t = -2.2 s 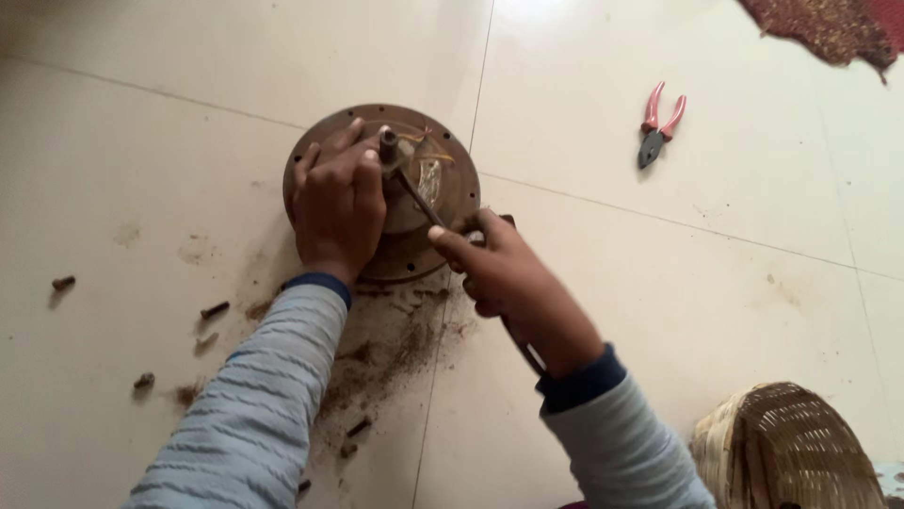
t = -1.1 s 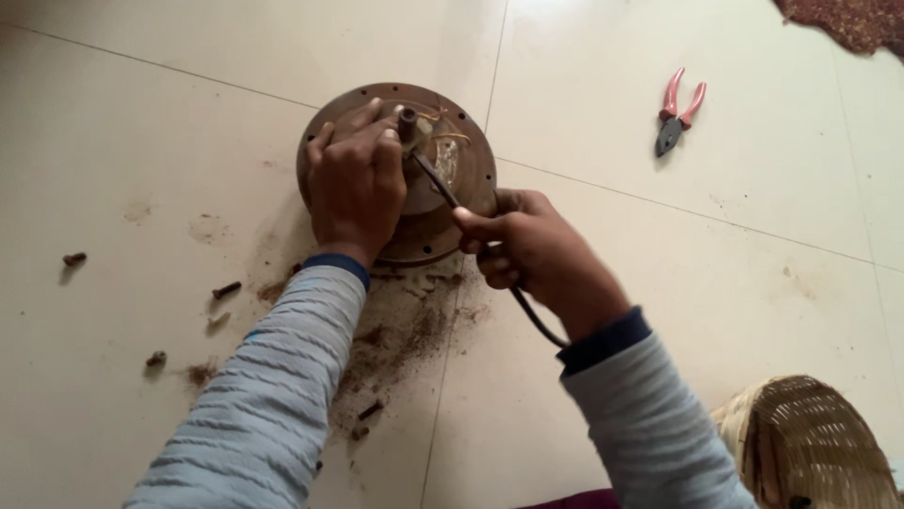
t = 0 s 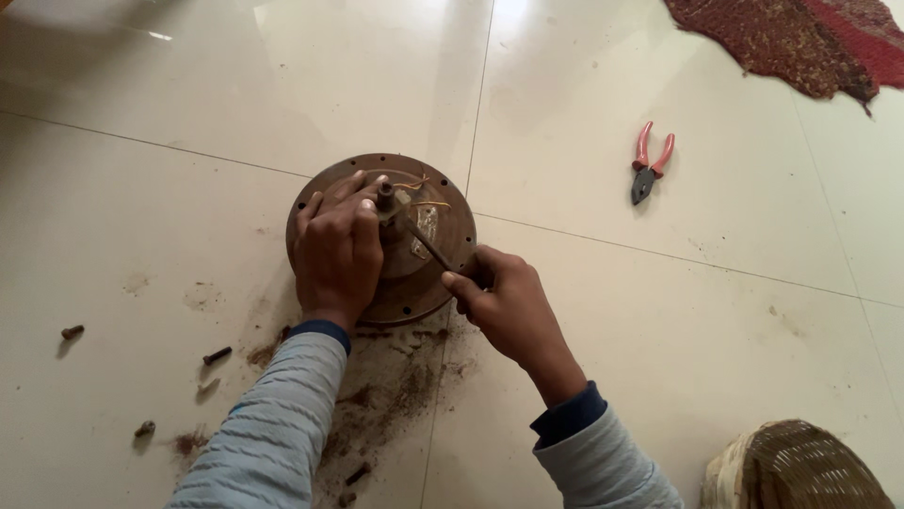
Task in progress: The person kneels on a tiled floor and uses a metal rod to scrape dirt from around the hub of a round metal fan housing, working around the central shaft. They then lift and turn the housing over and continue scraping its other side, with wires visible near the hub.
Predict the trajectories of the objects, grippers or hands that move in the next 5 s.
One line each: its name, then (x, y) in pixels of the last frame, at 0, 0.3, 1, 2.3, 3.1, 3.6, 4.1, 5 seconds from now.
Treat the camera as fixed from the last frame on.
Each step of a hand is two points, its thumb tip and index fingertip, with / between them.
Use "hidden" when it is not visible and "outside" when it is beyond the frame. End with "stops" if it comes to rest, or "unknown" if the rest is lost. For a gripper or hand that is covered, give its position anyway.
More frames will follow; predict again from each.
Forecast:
metal rod with loop handle: (483, 308) (474, 310) (463, 324) (455, 321) (459, 320) (455, 320) (463, 333) (509, 276)
left hand: (361, 202)/(381, 186) (361, 202)/(381, 185) (363, 204)/(383, 185) (364, 202)/(380, 191) (361, 203)/(381, 190) (453, 359)/(483, 382) (475, 360)/(512, 419) (404, 171)/(394, 148)
right hand: (447, 276)/(464, 290) (438, 277)/(454, 293) (441, 270)/(419, 293) (432, 252)/(414, 276) (417, 253)/(419, 262) (421, 253)/(410, 277) (477, 288)/(429, 338) (547, 279)/(536, 297)

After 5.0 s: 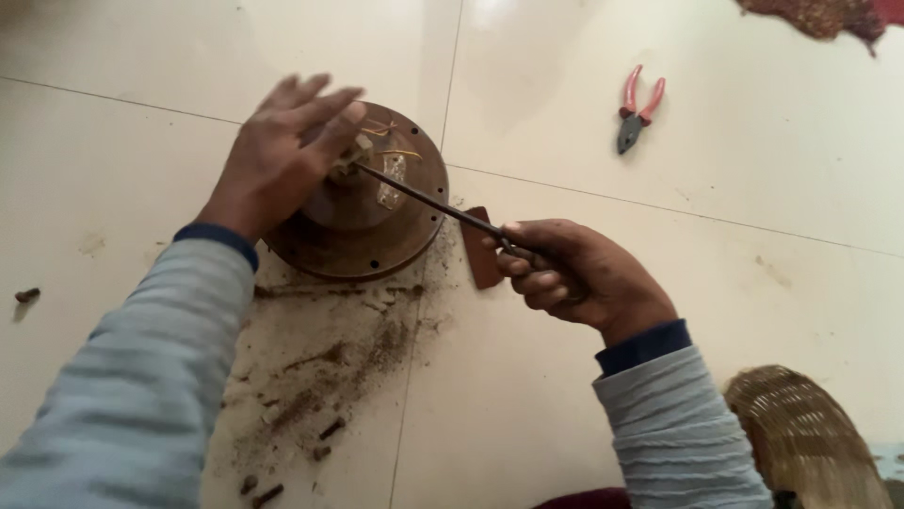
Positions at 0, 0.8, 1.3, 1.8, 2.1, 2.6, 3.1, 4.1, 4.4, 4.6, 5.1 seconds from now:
metal rod with loop handle: (477, 223) (465, 232) (452, 242) (416, 235) (431, 246) (463, 237) (434, 251) (442, 249) (448, 223) (439, 250) (448, 241)
left hand: (358, 109)/(352, 88) (348, 119)/(361, 122) (352, 116)/(362, 117) (326, 93)/(344, 103) (350, 102)/(353, 112) (358, 112)/(358, 118) (354, 114)/(364, 115) stops
right hand: (517, 224)/(506, 245) (483, 244)/(474, 255) (484, 259)/(464, 278) (421, 262)/(437, 277) (457, 266)/(443, 296) (496, 244)/(474, 276) (444, 288)/(465, 295) (459, 250)/(455, 277) (469, 256)/(476, 244) (466, 279)/(457, 293) (473, 249)/(433, 245)

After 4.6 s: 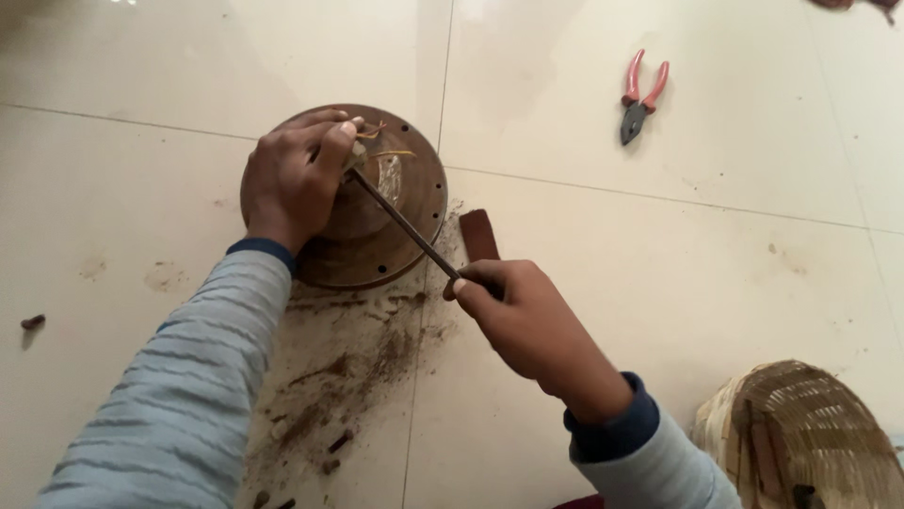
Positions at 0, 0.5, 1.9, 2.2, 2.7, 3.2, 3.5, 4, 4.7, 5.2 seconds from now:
right hand: (466, 289)/(459, 303) (470, 264)/(430, 260) (463, 277)/(473, 267) (475, 286)/(456, 303) (471, 286)/(468, 308) (484, 277)/(472, 300) (481, 279)/(474, 300) (476, 281)/(472, 300) (482, 279)/(476, 296) (475, 289)/(456, 308)

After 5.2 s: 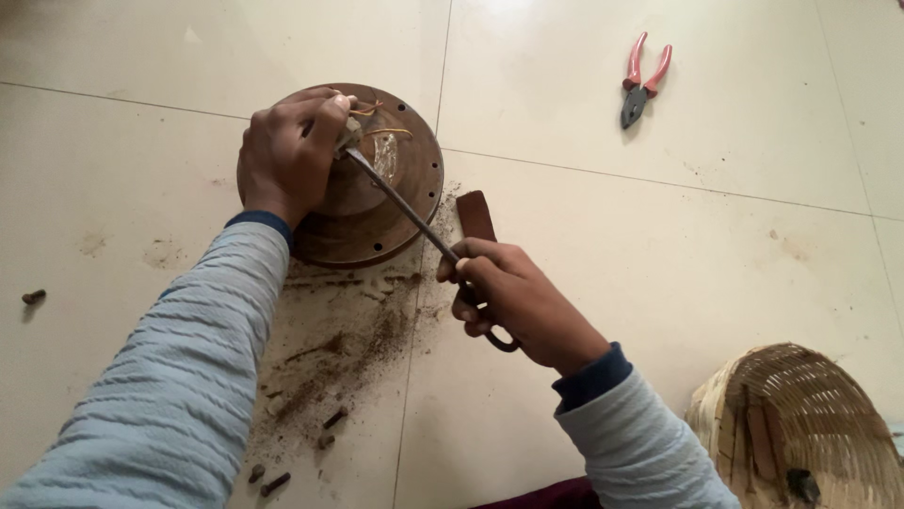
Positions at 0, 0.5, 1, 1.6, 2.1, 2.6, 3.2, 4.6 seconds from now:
metal rod with loop handle: (436, 242) (413, 247) (428, 232) (427, 231) (426, 232) (440, 240) (419, 263) (434, 245)
right hand: (468, 266)/(449, 284) (417, 248)/(419, 286) (403, 201)/(423, 242) (402, 200)/(422, 249) (399, 197)/(418, 247) (392, 193)/(405, 212) (386, 204)/(372, 226) (385, 182)/(384, 200)

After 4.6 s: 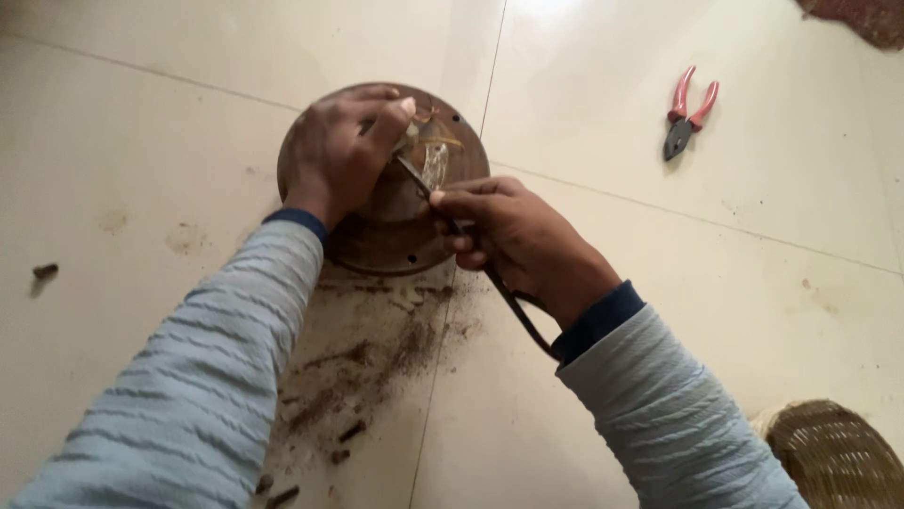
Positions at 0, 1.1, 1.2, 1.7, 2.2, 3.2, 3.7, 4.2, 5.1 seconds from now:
metal rod with loop handle: (483, 263) (463, 265) (463, 264) (460, 261) (458, 264) (463, 257) (484, 250) (462, 271) (471, 274)
right hand: (440, 192)/(436, 210) (436, 201)/(417, 223) (431, 203)/(417, 225) (425, 198)/(415, 225) (423, 194)/(408, 211) (425, 199)/(416, 208) (427, 186)/(424, 178) (427, 190)/(421, 220) (432, 179)/(416, 200)

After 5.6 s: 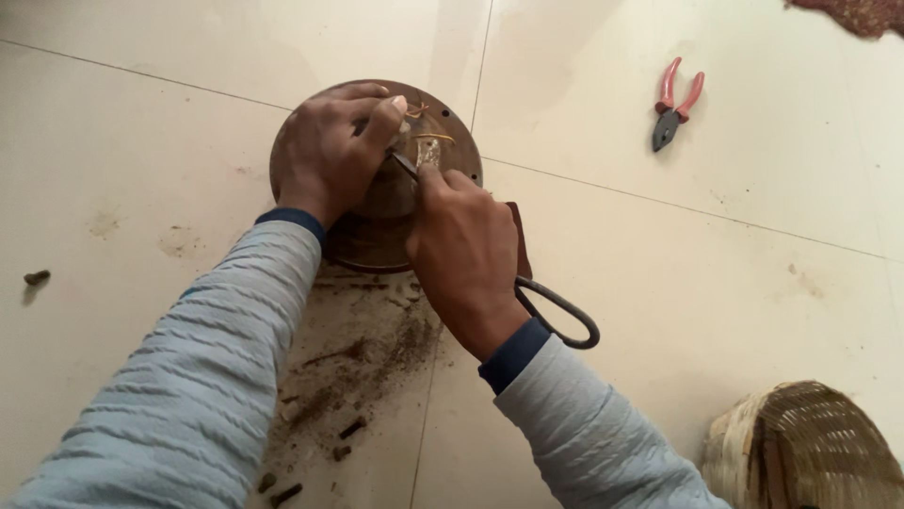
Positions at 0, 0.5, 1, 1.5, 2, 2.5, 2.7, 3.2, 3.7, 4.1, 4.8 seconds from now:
metal rod with loop handle: (489, 247) (479, 248) (470, 259) (483, 247) (472, 247) (495, 249) (482, 251) (458, 272) (480, 249) (463, 288) (463, 288)
right hand: (431, 210)/(428, 192) (417, 178)/(410, 204) (419, 170)/(414, 187) (413, 183)/(424, 179) (414, 174)/(409, 189) (424, 185)/(421, 149) (401, 157)/(412, 177) (401, 162)/(404, 174) (478, 121)/(472, 146) (417, 165)/(424, 165) (401, 141)/(402, 142)

